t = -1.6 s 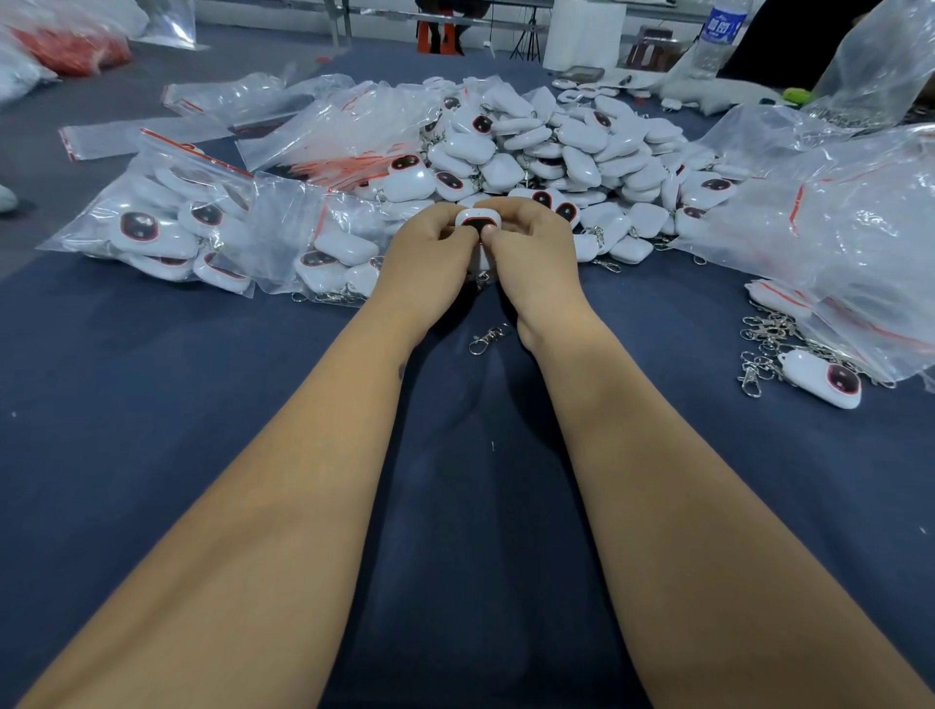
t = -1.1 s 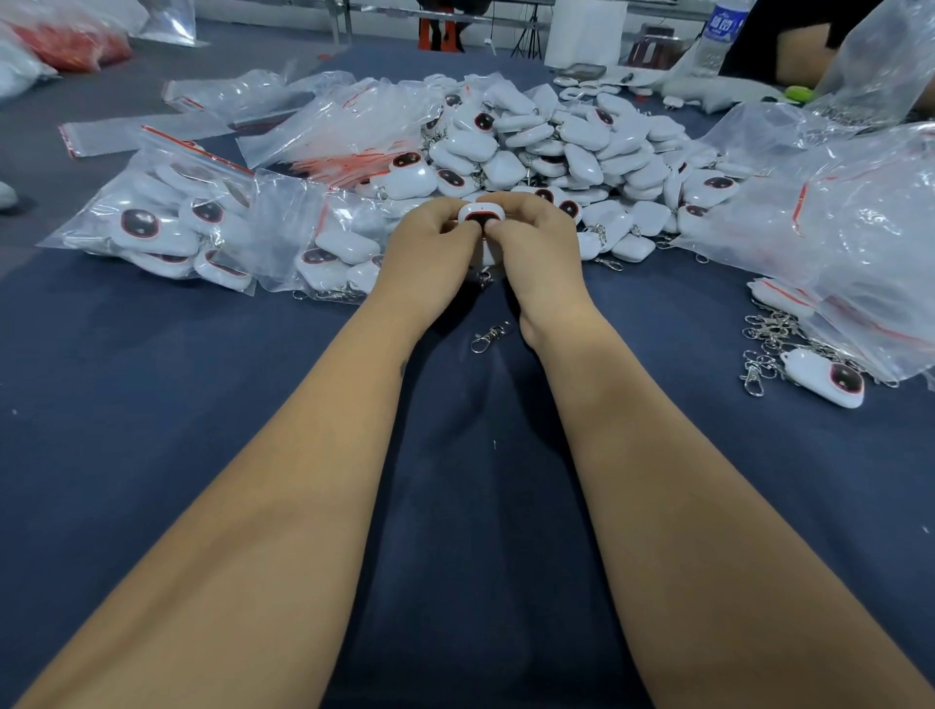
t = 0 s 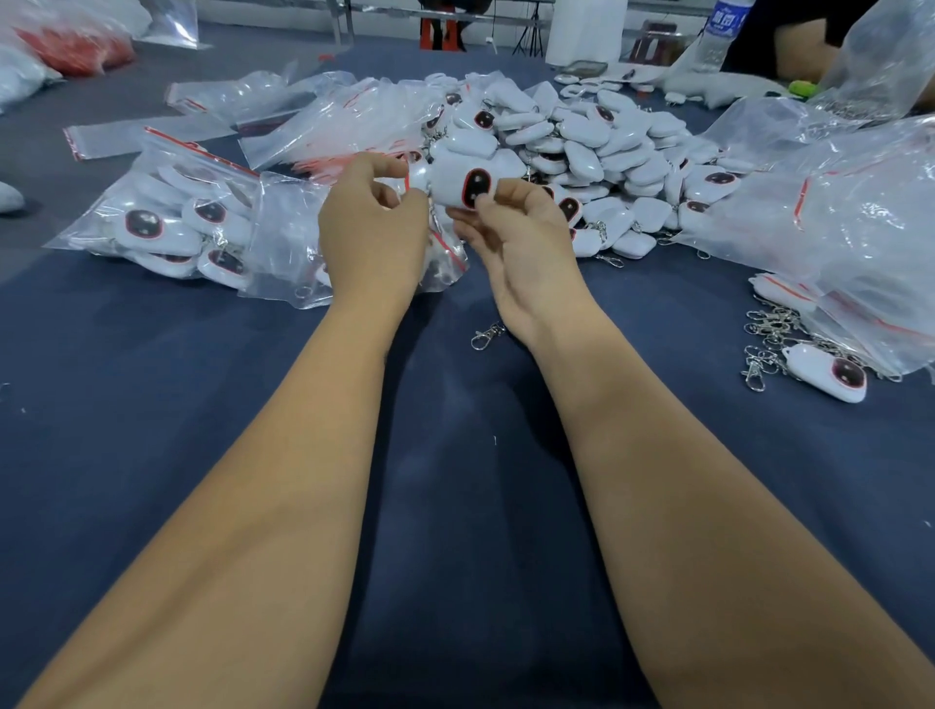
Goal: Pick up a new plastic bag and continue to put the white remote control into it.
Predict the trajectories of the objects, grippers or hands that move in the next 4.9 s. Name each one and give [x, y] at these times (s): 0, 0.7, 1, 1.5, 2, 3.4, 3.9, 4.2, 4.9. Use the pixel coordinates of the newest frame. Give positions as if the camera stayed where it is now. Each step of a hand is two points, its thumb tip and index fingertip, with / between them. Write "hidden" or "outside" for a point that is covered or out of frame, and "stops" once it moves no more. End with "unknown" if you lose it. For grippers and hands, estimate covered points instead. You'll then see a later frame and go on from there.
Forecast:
white keychain remote control: hidden hidden [513, 229] [518, 246] [494, 221] [475, 216] stops
left hand: [407, 196]/[412, 169] [424, 202]/[442, 185] [434, 215]/[452, 203] [430, 218]/[451, 205] [445, 224]/[462, 212] [454, 207]/[459, 229] [458, 209]/[454, 230] stops
right hand: [476, 201]/[482, 191] [485, 233]/[456, 221] [516, 268]/[522, 229] [527, 263]/[522, 241] [475, 240]/[493, 254] [468, 239]/[460, 210] [483, 231]/[465, 215] [485, 236]/[467, 229] [485, 241]/[462, 220]

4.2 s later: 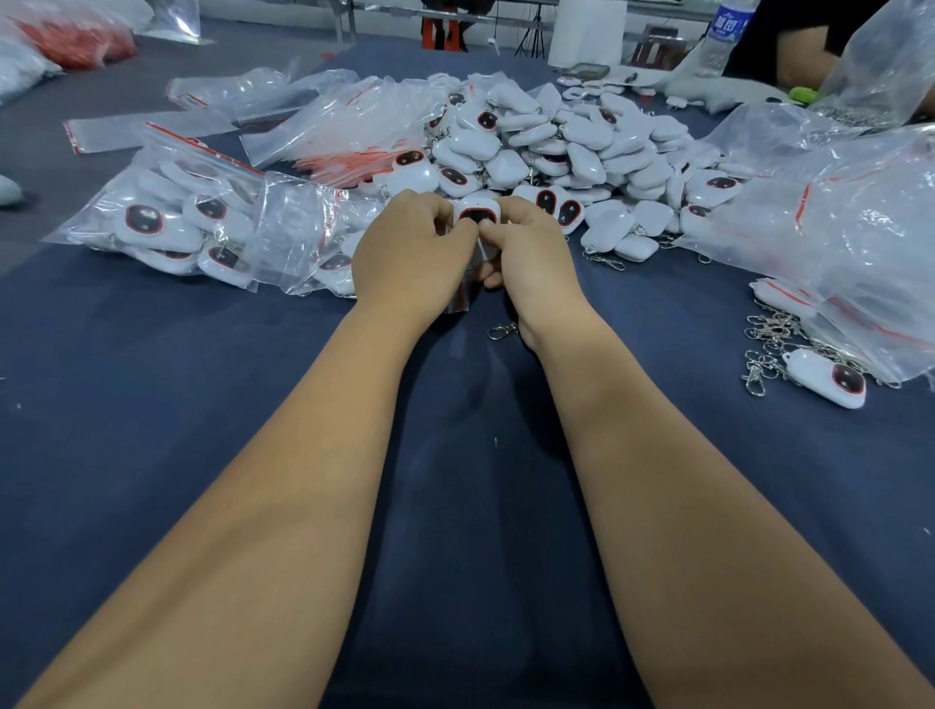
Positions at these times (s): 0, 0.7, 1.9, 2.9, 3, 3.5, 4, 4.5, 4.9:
white keychain remote control: [538, 199] [538, 199] [538, 199] [538, 199] [538, 199] [528, 206] [531, 214] [486, 223] [484, 228]
left hand: [463, 212]/[458, 234] [468, 209]/[456, 230] [426, 197]/[442, 181] [444, 208]/[466, 203] [444, 209]/[466, 204] [445, 214]/[472, 210] [448, 219]/[476, 216] [459, 215]/[474, 212] [458, 220]/[466, 232]
right hand: [487, 237]/[470, 230] [488, 242]/[465, 221] [459, 226]/[496, 204] [581, 247]/[620, 194] [571, 272]/[596, 230] [548, 260]/[558, 190] [558, 197]/[553, 189] [471, 252]/[469, 221] [477, 256]/[478, 213]

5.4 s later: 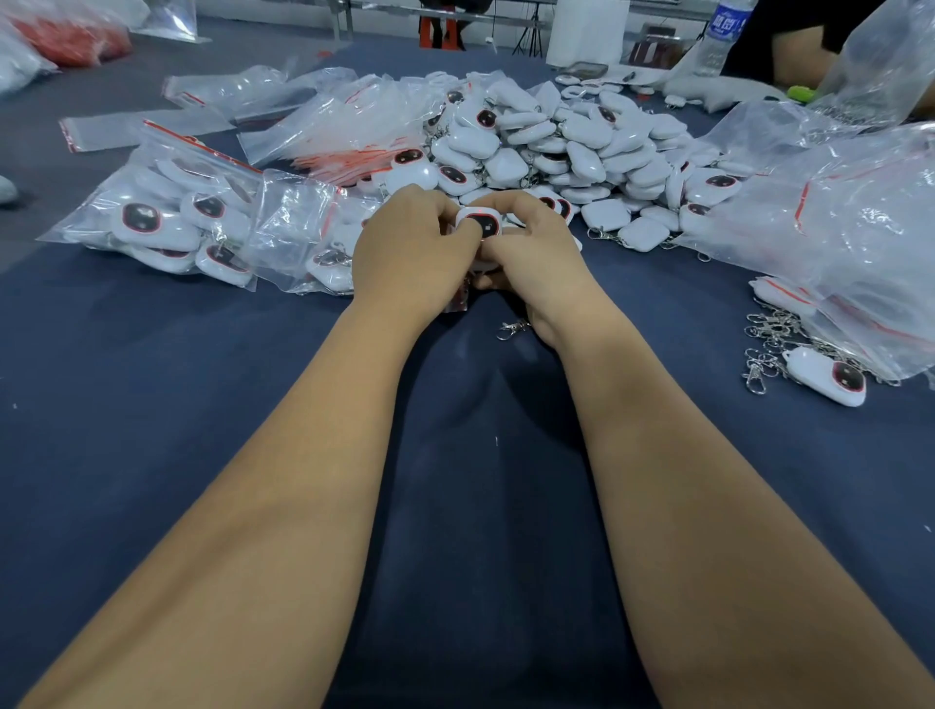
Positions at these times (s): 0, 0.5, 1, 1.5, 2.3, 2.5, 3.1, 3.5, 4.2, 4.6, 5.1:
clear zip bag with red seal: [321, 235] [320, 236] [320, 234] [320, 235] [304, 235] [302, 235] [291, 242] [299, 241] [321, 242] stops
white keychain remote control: [479, 228] [478, 228] [477, 227] [475, 225] [469, 190] [456, 199] hidden hidden hidden hidden hidden
white keychain remote control: hidden hidden hidden hidden hidden hidden hidden [529, 249] [487, 223] [496, 215] [481, 212]
left hand: [475, 209]/[467, 226] [466, 213]/[466, 230] [471, 214]/[467, 224] [468, 216]/[460, 230] [418, 194]/[434, 163] [423, 187]/[437, 160] [391, 177]/[419, 158] [409, 199]/[432, 192] [433, 211]/[448, 191] [442, 221]/[457, 195] [457, 210]/[469, 218]
right hand: [481, 253]/[469, 216] [484, 239]/[464, 214] [486, 240]/[464, 212] [482, 244]/[460, 216] [478, 208]/[501, 195] [462, 217]/[477, 210] [500, 239]/[462, 204] [532, 260]/[525, 224] [481, 237]/[479, 224] [476, 236]/[484, 230] [468, 235]/[463, 234]

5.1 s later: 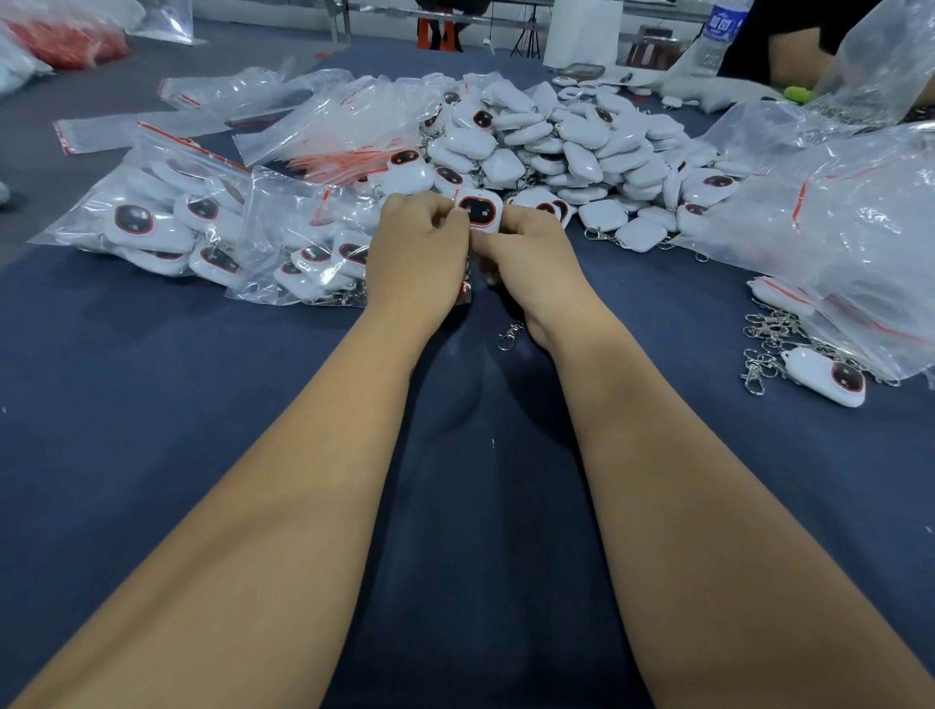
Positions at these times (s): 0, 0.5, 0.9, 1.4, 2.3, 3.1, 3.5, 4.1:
white keychain remote control: [485, 234] [485, 234] [485, 234] [485, 234] [485, 234] [485, 234] [502, 246] [483, 218]
left hand: [454, 212]/[466, 220] [456, 206]/[463, 219] [459, 219]/[467, 243] [463, 206]/[465, 212] [436, 195]/[457, 171] [422, 243]/[446, 206] [442, 225]/[476, 215] [437, 223]/[473, 210]
right hand: [465, 236]/[460, 235] [482, 230]/[477, 223] [476, 225]/[466, 221] [480, 224]/[470, 221] [454, 241]/[436, 226] [485, 261]/[478, 205] [498, 252]/[503, 232] [473, 238]/[465, 214]

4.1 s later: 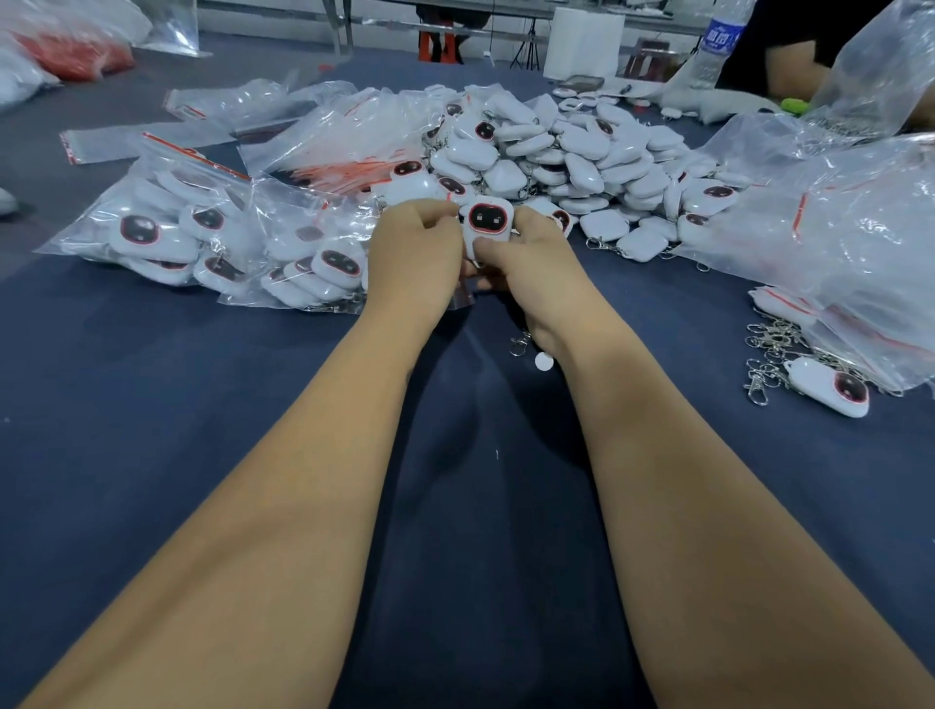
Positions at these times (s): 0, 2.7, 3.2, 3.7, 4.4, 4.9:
white keychain remote control: [486, 228] [487, 212] [497, 189] hidden hidden hidden
left hand: [441, 233]/[476, 220] [466, 213]/[482, 215] [439, 199]/[449, 182] [437, 201]/[453, 185] [431, 244]/[464, 226] [452, 216]/[458, 195]
right hand: [476, 248]/[468, 224] [490, 216]/[483, 206] [486, 208]/[499, 189] [458, 258]/[444, 242] [511, 262]/[505, 229] [512, 261]/[487, 237]

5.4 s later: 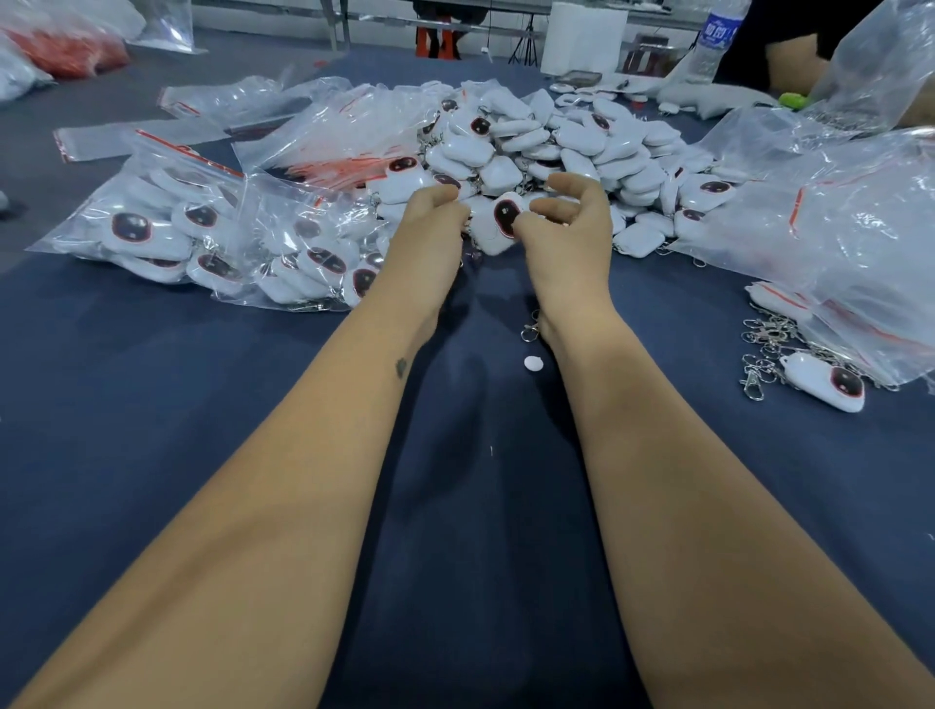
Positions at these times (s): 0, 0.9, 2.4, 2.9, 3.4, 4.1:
white keychain remote control: [497, 224] [473, 221] [478, 226] [477, 230] [520, 218] [492, 200]
left hand: [461, 208]/[467, 185] [473, 231]/[481, 201] [472, 240]/[494, 208] [464, 230]/[486, 209] [474, 216]/[501, 184] [423, 215]/[431, 177]
right hand: [509, 213]/[543, 181] [469, 241]/[468, 219] [486, 228]/[467, 222] [482, 229]/[464, 220] [529, 209]/[529, 211] [480, 217]/[488, 203]

